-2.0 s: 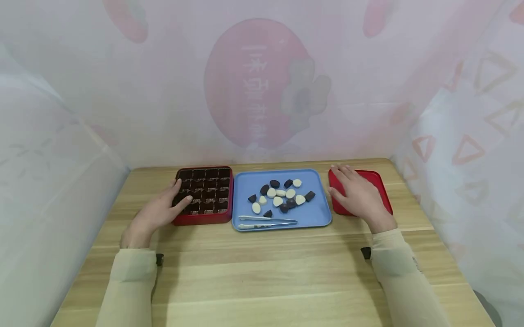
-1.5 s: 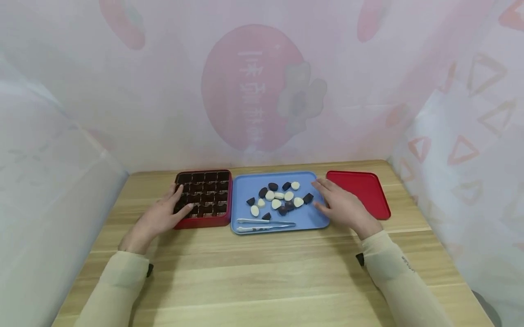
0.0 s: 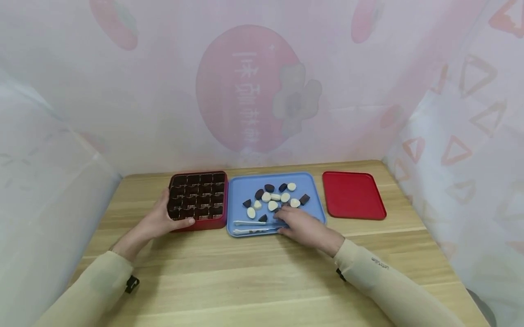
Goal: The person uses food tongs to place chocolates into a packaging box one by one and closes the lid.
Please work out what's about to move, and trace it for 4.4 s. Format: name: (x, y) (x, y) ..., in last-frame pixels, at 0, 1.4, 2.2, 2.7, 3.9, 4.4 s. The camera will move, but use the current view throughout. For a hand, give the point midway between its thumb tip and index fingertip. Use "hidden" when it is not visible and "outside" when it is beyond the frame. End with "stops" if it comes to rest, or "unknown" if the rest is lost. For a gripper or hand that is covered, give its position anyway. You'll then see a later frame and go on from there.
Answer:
metal food tongs: (259, 227) (254, 218) (239, 207) (239, 208) (265, 207) (261, 208)
right hand: (268, 224) (265, 212) (233, 198) (229, 206) (253, 203) (251, 205)

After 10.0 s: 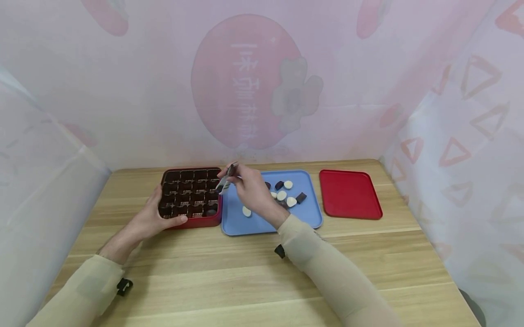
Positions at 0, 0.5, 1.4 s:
metal food tongs: (225, 180) (219, 184) (214, 189)
dark triangular chocolate: (218, 191) (211, 194) (209, 201)
right hand: (217, 176) (209, 180) (205, 185)

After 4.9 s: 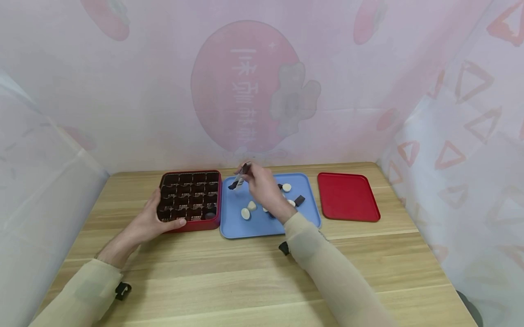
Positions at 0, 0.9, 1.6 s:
metal food tongs: (241, 176) (221, 177) (215, 182)
dark oval chocolate: (233, 185) (214, 184) (210, 190)
right hand: (233, 173) (212, 174) (206, 179)

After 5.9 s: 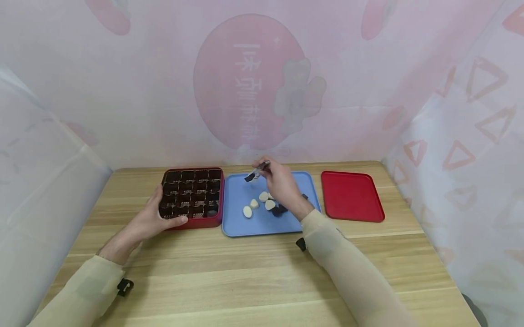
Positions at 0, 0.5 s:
metal food tongs: (258, 171) (245, 167)
dark oval chocolate: (250, 177) (236, 172)
right hand: (250, 168) (236, 165)

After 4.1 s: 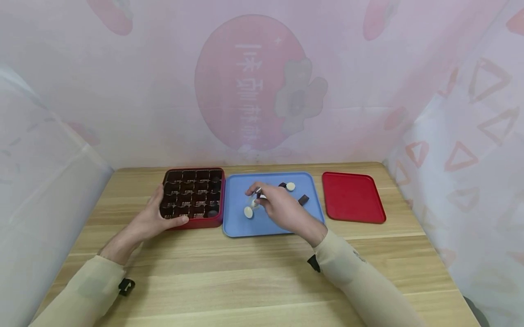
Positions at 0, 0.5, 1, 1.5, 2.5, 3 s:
metal food tongs: (256, 198) (256, 205) (256, 206) (252, 205) (246, 198) (233, 188)
white oval chocolate: (248, 213) (248, 213) (248, 213) (246, 211) (240, 206) (224, 195)
right hand: (244, 198) (245, 205) (247, 206) (243, 206) (237, 198) (224, 189)

